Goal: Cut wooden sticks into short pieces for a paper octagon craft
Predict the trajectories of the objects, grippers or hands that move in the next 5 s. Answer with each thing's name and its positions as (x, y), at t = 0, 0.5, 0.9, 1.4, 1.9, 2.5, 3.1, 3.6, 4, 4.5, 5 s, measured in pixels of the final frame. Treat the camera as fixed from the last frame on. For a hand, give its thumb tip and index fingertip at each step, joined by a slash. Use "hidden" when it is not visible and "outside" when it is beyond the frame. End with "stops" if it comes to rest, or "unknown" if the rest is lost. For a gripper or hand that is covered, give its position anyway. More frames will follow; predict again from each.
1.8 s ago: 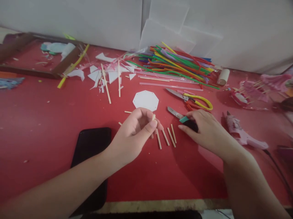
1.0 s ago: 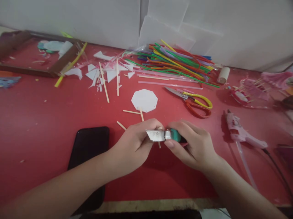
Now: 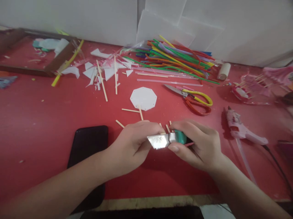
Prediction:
green and black utility knife: (179, 137) (181, 130) (175, 139) (176, 141) (177, 141) (176, 140) (176, 139) (179, 140) (193, 117) (192, 117) (188, 118)
short wooden stick: hidden hidden (162, 133) (163, 135) (163, 134) (163, 134) (163, 134) (160, 132) (158, 130) (159, 126) (155, 120)
left hand: (152, 138)/(161, 147) (159, 131)/(162, 142) (154, 142)/(159, 149) (151, 143)/(159, 148) (151, 142)/(159, 147) (151, 142)/(161, 147) (150, 142)/(162, 146) (153, 141)/(159, 154) (158, 131)/(158, 145) (164, 128)/(162, 137) (160, 121)/(158, 124)
right hand: (168, 144)/(171, 132) (174, 134)/(173, 126) (167, 147)/(168, 133) (169, 151)/(167, 134) (167, 150)/(168, 133) (168, 150)/(169, 133) (167, 148)/(168, 132) (171, 141)/(173, 129) (184, 120)/(184, 118) (184, 119)/(183, 117) (181, 122)/(181, 119)

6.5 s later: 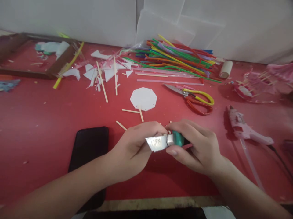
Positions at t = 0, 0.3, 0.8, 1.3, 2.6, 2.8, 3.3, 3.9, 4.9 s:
green and black utility knife: (177, 139) (176, 140) (177, 141) (185, 127) (189, 114) (185, 117) (187, 117) stops
white paper octagon: (143, 99) (143, 99) (143, 99) (143, 99) (143, 99) (143, 99) (143, 99) (145, 96) (157, 122)
short wooden stick: (163, 134) (162, 135) (162, 137) (160, 129) (167, 142) (164, 140) (158, 135) (155, 143) (155, 143)
short wooden stick: (173, 131) (173, 131) (173, 131) (173, 131) (173, 131) (173, 131) (173, 131) (180, 130) (175, 109)
left hand: (155, 141)/(164, 148) (153, 140)/(160, 145) (157, 138)/(157, 148) (157, 129)/(159, 138) (162, 141)/(173, 143) (162, 140)/(172, 143) (160, 139)/(163, 139) (156, 127)/(154, 109) (157, 136)/(159, 109)
right hand: (167, 149)/(168, 133) (167, 150)/(169, 133) (167, 152)/(166, 137) (177, 131)/(177, 124) (179, 113)/(184, 110) (175, 117)/(179, 114) (180, 115)/(180, 114) (178, 127)/(178, 129) (176, 113)/(176, 108)

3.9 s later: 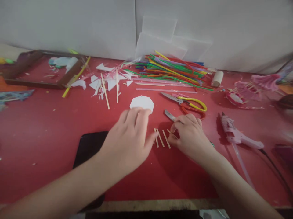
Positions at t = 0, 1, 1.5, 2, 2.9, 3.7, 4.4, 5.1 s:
white paper octagon: (142, 105) (153, 127) (152, 126) (152, 126) (152, 126) (152, 124) (146, 117) (153, 123)
short wooden stick: (173, 134) (166, 116) (163, 115) (163, 115) (162, 115) (162, 112) (156, 106) (165, 115)
left hand: (152, 132)/(151, 115) (154, 140)/(156, 116) (154, 136)/(156, 115) (155, 137)/(155, 115) (155, 136)/(156, 116) (154, 134)/(154, 113) (149, 128)/(147, 107) (155, 138)/(156, 113)
right hand: (174, 132)/(174, 134) (170, 119)/(170, 114) (169, 118)/(168, 114) (168, 118)/(167, 114) (167, 117)/(167, 116) (169, 119)/(171, 105) (162, 137)/(167, 136) (171, 119)/(169, 115)

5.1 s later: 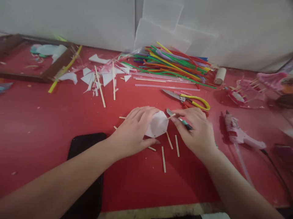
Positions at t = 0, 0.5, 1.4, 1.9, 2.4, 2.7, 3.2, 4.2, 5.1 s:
green and black utility knife: (185, 124) (185, 124) (185, 124) (185, 124) (185, 124) (185, 124) (183, 120) (184, 117) (177, 136)
white paper octagon: (156, 124) (154, 123) (160, 108) (163, 118) (160, 119) (146, 111) (143, 111) (149, 104) (149, 104)
short wooden stick: (171, 116) (170, 117) (170, 136) stops
short wooden stick: (123, 117) (123, 117) hidden hidden hidden hidden (127, 119) (148, 118) (159, 129)
left hand: (157, 139)/(158, 113) (154, 134)/(156, 123) (157, 128)/(159, 109) (157, 136)/(152, 125) unknown
right hand: (174, 119)/(173, 115) (173, 118)/(169, 118) (174, 125)/(172, 127) (190, 120)/(183, 129) (181, 122)/(181, 128) (175, 120)/(172, 118) (182, 123)/(177, 111) (181, 124)/(183, 111) (168, 140)/(170, 135)

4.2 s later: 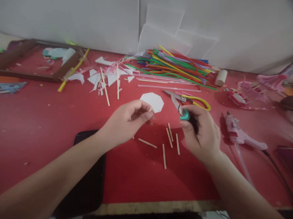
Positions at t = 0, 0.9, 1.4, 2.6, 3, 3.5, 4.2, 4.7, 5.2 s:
green and black utility knife: (185, 114) (177, 132) (183, 119) (182, 126) stops
short wooden stick: (164, 156) (164, 156) (164, 156) (166, 140) (162, 138) (162, 137) (162, 136) (162, 137) (165, 143)
short wooden stick: (150, 114) (161, 124) (148, 109) (160, 135) (160, 137) (160, 137) (159, 136) (159, 137) (144, 112)
left hand: (155, 113)/(151, 116) (157, 128)/(160, 126) (153, 108)/(151, 112) (168, 131)/(163, 130) (169, 133)/(164, 132) (168, 134)/(163, 132) (168, 134)/(163, 132) (168, 135)/(162, 134) (149, 105)/(147, 108)
right hand: (181, 121)/(183, 109) (169, 136)/(170, 131) (176, 119)/(179, 119) (163, 153)/(170, 127) (159, 154)/(165, 126) (159, 152)/(164, 125) (158, 151)/(164, 126) (157, 153)/(163, 127) (168, 149)/(168, 125)

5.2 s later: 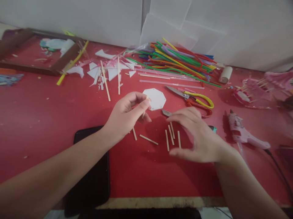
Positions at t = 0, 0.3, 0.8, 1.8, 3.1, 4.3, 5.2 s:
green and black utility knife: (185, 121) (182, 119) (179, 130) hidden (179, 132) stops
short wooden stick: (146, 108) (148, 102) (162, 120) (161, 123) (164, 124) stops
left hand: (152, 100)/(149, 104) (150, 103)/(152, 108) (159, 124)/(163, 128) (161, 126)/(164, 138) (156, 129)/(167, 130) (156, 128)/(165, 134) (153, 128)/(164, 132)
right hand: (170, 146)/(170, 122) (176, 122)/(182, 117) (171, 135)/(173, 129) unknown

